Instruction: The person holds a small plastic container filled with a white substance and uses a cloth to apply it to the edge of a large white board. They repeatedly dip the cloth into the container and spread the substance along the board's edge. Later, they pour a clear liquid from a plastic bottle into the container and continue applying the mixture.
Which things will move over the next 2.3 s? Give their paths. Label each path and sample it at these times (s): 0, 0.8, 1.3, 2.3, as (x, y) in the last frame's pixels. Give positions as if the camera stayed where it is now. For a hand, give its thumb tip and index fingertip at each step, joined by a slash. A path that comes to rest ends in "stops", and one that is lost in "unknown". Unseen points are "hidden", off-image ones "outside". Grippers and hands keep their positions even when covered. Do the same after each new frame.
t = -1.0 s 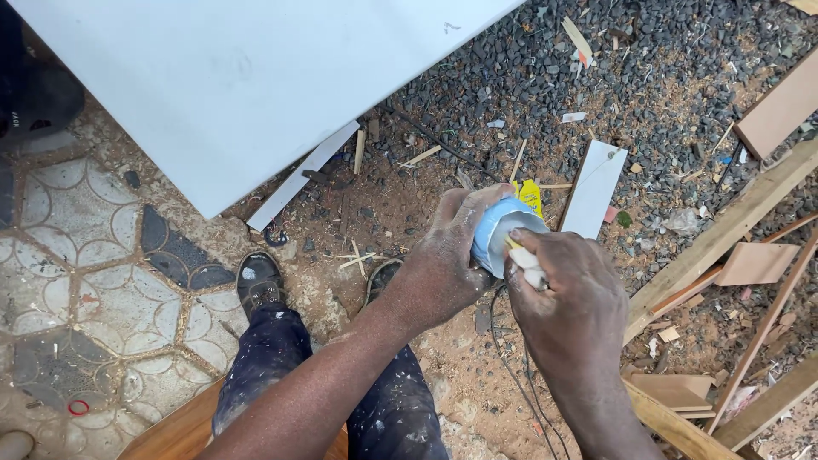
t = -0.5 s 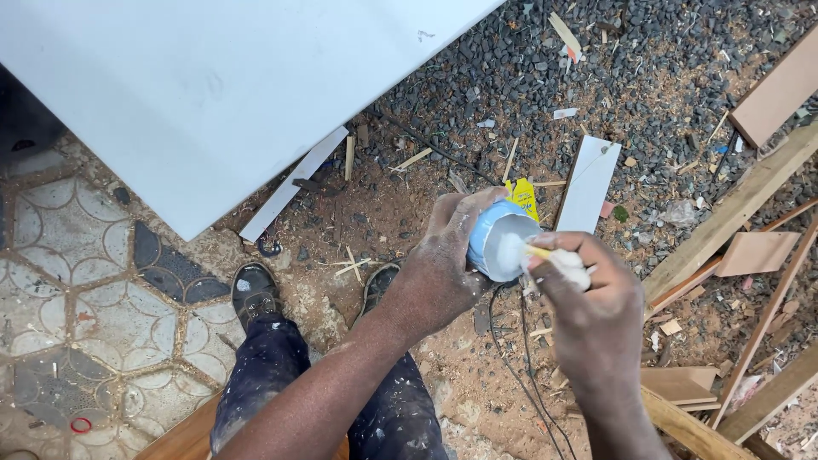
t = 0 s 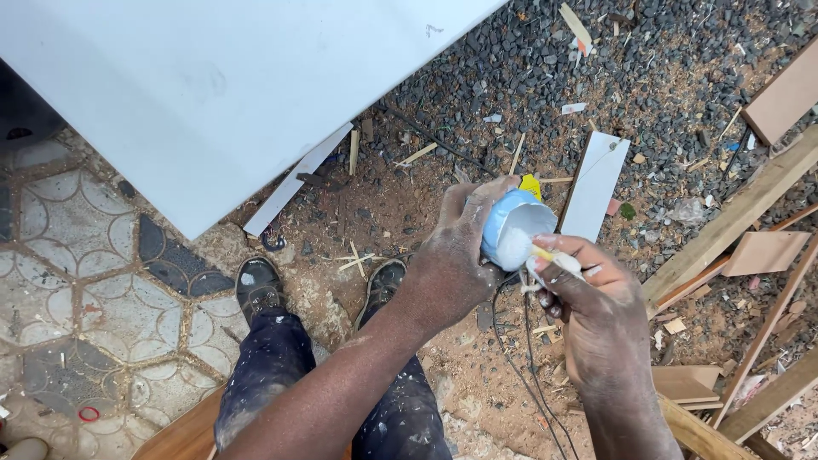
small blue plastic container: (516, 230) (508, 223) (447, 192) outside
white cloth applicator wad: (547, 258) (525, 249) (548, 242) (363, 146)
left hand: (492, 270)/(510, 182) (481, 269)/(510, 179) (468, 228)/(437, 138) (352, 60)/outside
right hand: (539, 261)/(538, 240) (544, 234)/(519, 236) (576, 232)/(552, 215) (359, 140)/(360, 138)

